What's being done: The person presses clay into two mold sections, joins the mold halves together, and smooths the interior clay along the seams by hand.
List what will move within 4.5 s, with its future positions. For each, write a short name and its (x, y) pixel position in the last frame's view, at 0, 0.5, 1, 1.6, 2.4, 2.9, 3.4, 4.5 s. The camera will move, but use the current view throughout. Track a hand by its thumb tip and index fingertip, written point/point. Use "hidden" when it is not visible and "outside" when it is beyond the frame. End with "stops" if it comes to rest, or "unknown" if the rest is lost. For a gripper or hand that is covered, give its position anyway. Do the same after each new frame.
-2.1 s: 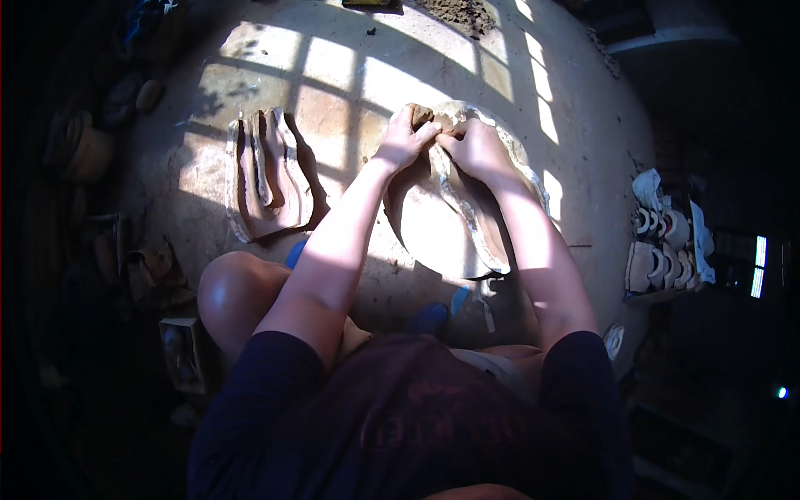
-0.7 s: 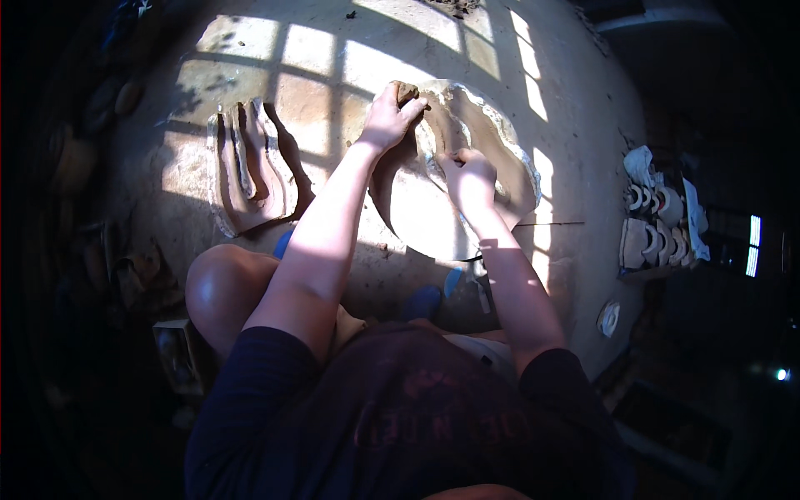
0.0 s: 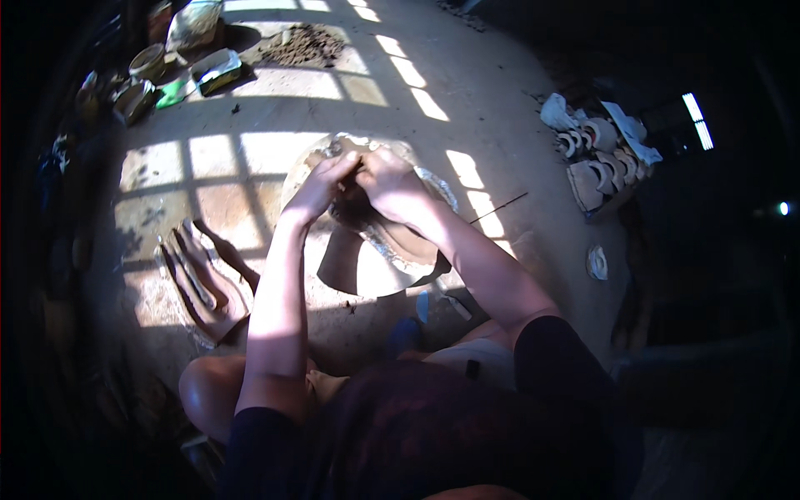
large clay-lined plaster mold half: (398, 220) (398, 220) (368, 206) (371, 202) (374, 198) (375, 198) (375, 198) (375, 204)
lump of brown clay: (350, 162) (301, 152) (291, 166) (294, 164) (295, 162) (295, 161) (294, 160) (335, 157)
left hand: (351, 153)/(356, 175) (318, 146)/(318, 157) (310, 162)/(297, 165) (321, 164)/(302, 164) (321, 161)/(301, 163) (320, 160)/(298, 161) (321, 160)/(300, 160) (345, 142)/(338, 152)
right hand: (356, 183)/(362, 174) (352, 171)/(359, 170) (320, 166)/(324, 159) (332, 181)/(340, 180) (348, 205)/(359, 202) (365, 216)/(373, 210) (378, 227)/(388, 223) (376, 172)/(381, 168)

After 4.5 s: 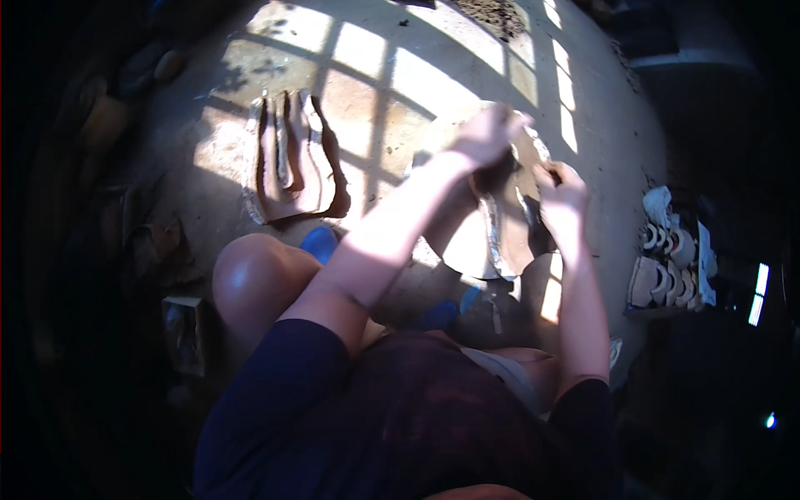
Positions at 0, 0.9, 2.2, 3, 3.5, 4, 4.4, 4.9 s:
large clay-lined plaster mold half: (516, 194) (510, 178) (511, 178) (510, 181) (512, 184) stops
lump of brown clay: (502, 127) (454, 107) (452, 108) (452, 106) (454, 106) (454, 102) (450, 99) (434, 103)
left hand: (524, 122)/(505, 125) (477, 121)/(457, 108) (477, 120)/(451, 107) (478, 120)/(454, 108) (481, 120)/(456, 105) (478, 115)/(458, 102) (476, 116)/(459, 100) (450, 109)/(442, 102)
right hand: (533, 168)/(536, 165) (494, 170)/(490, 164) (488, 169)/(488, 170) (493, 199)/(498, 202) (496, 217)/(500, 221) (493, 254)/(495, 251) (511, 276)/(512, 267) (497, 278)/(497, 261)

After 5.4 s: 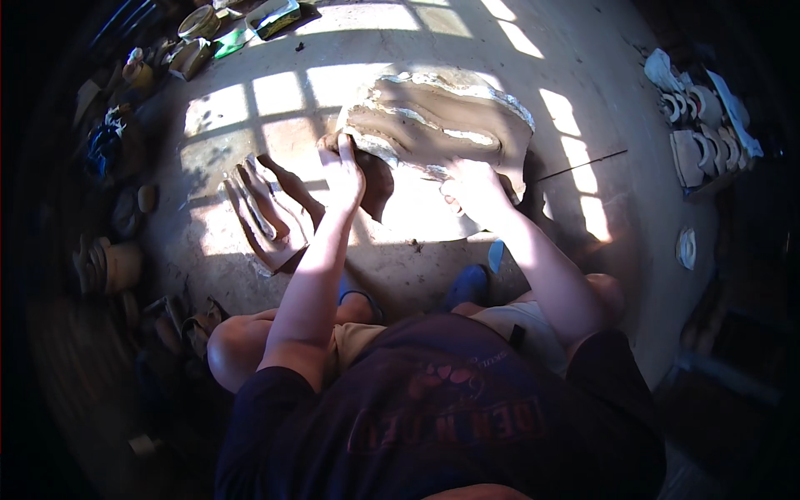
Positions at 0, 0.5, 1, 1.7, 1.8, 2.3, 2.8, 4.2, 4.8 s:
large clay-lined plaster mold half: (438, 125) (435, 131) (437, 132) (453, 141) (444, 138) (431, 138) (443, 132) stops
round pottery turntable: (425, 165) (424, 164) (430, 162) (441, 158) (434, 155) (420, 151) (431, 154) (426, 152) (425, 152)
lump of brown clay: (332, 144) (345, 173) (361, 208) (355, 211) (352, 192) (389, 204) (411, 194) (379, 147) (384, 136)
left hand: (342, 139)/(336, 136) (351, 170)/(350, 168) (376, 200)/(380, 204) (367, 204)/(366, 200) (365, 189)/(364, 188) (406, 204)/(402, 201) (426, 189)/(428, 203) (387, 142)/(372, 141) (395, 138)/(380, 149)
right hand: (445, 184)/(448, 182) (437, 190)/(443, 159) (415, 198)/(417, 181) (459, 174)/(460, 183) (465, 145)/(467, 152) (451, 131)/(452, 134) (463, 181)/(466, 172) (470, 113)/(468, 104) (437, 90)/(426, 86)

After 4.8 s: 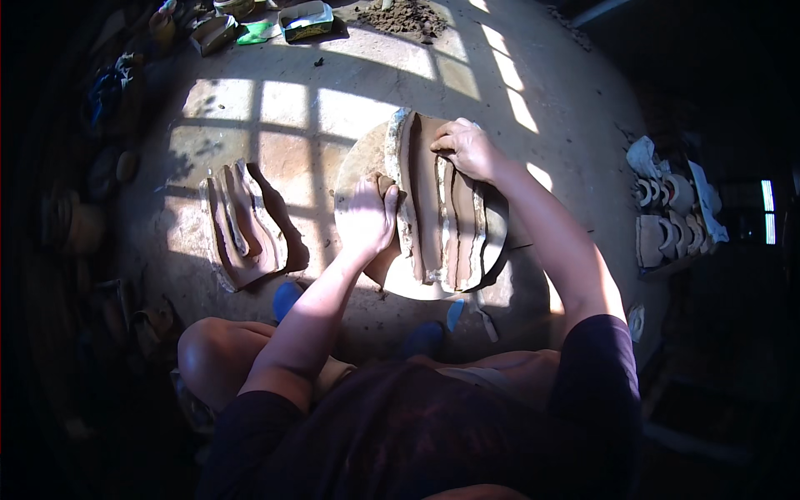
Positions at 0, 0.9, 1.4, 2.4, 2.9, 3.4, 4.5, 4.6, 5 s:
large clay-lined plaster mold half: (441, 200) (440, 199) (443, 199) (442, 200) (442, 200) (441, 200) (468, 208) stops
lump of brown clay: (384, 185) (384, 187) (388, 183) (388, 181) (389, 181) (389, 183) (458, 267) (464, 285) (443, 310)
left hand: (395, 190)/(377, 197) (397, 191)/(379, 197) (398, 189)/(380, 193) (398, 187)/(381, 185) (399, 188)/(380, 188) (398, 188)/(379, 188) (472, 267)/(466, 262) (483, 290)/(476, 283) (459, 285)/(447, 309)
right hand: (445, 153)/(436, 146) (449, 154)/(453, 151) (442, 171)/(452, 145) (454, 152)/(459, 150) (449, 169)/(459, 175) (453, 216)/(463, 222) (469, 327)/(481, 316) (474, 326)/(487, 314) (454, 332)/(464, 323)

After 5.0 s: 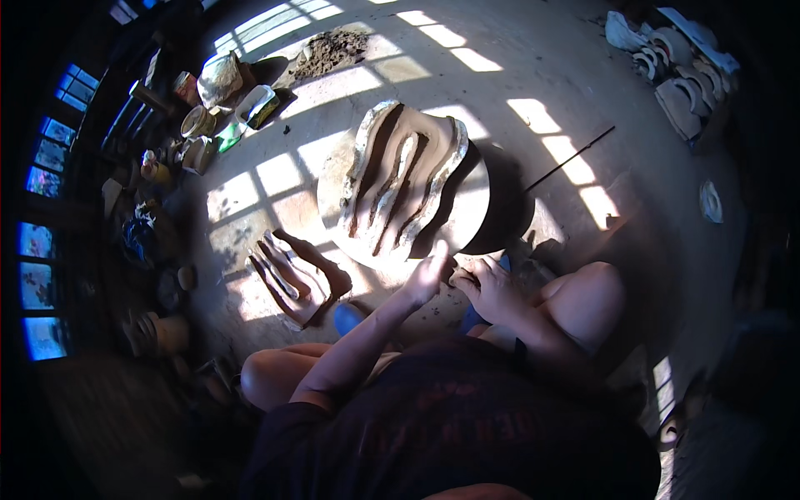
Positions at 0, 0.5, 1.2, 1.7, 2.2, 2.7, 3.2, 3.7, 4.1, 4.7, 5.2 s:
large clay-lined plaster mold half: (402, 172) (404, 178) (404, 178) (400, 189) (398, 187) (395, 194) (396, 195) (398, 193) (401, 191) stops
round pottery turntable: (402, 190) (399, 201) (399, 201) (396, 200) (395, 201) (390, 206) (388, 207) (388, 207) (391, 204) (399, 197) (400, 198)
lump of brown clay: (448, 269) (442, 268) (433, 268) (341, 217) (337, 207) (331, 190) (332, 193) (332, 190) (340, 203) (366, 222) (366, 224)
left hand: (443, 240)/(457, 267) (376, 227)/(391, 250) (449, 265)/(449, 282) (346, 216)/(341, 210) (342, 206)/(344, 203) (334, 191)/(333, 184) (336, 194)/(334, 188) (336, 192)/(336, 188) (347, 203)/(344, 198) (372, 229)/(368, 223) (371, 230)/(363, 218)
right hand: (458, 284)/(468, 271) (464, 279)/(469, 275) (450, 283)/(453, 274) (427, 232)/(427, 223) (411, 226)/(417, 216) (399, 224)/(388, 176) (399, 226)/(387, 168) (407, 229)/(405, 186) (431, 200)/(431, 191) (444, 231)/(443, 230) (454, 275)/(453, 238)

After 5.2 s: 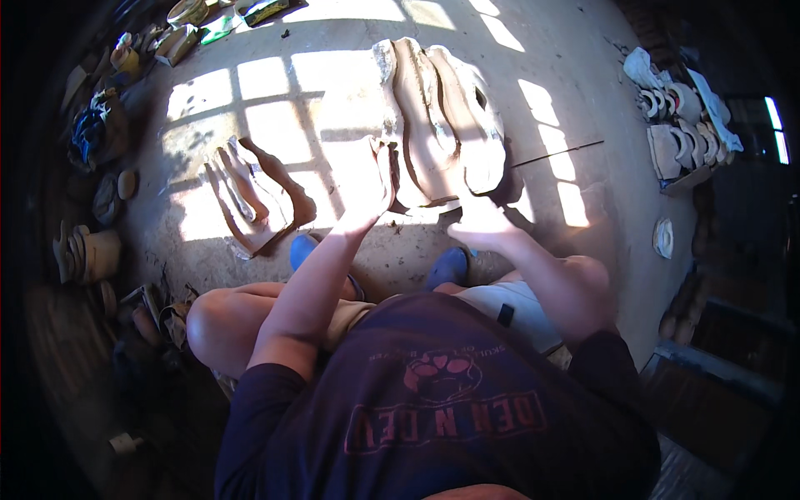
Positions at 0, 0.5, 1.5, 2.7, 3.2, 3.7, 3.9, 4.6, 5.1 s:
lump of brown clay: (378, 147) (385, 149) (378, 148) (367, 148) (386, 160) (389, 160) (390, 160) (395, 165) (411, 176)
left hand: (381, 156)/(375, 140) (400, 163)/(388, 145) (389, 157)/(383, 148) (376, 155)/(365, 145) (413, 173)/(387, 151) (411, 172)/(394, 157) (413, 168)/(399, 160) (416, 174)/(405, 167) (433, 182)/(399, 157)
right hand: (459, 228)/(461, 190) (463, 199)/(442, 166) (442, 236)/(441, 210) (466, 197)/(463, 180) (466, 179)/(503, 167) (479, 174)/(497, 172) (485, 210)/(493, 169) (461, 219)/(461, 182) (496, 182)/(499, 175)

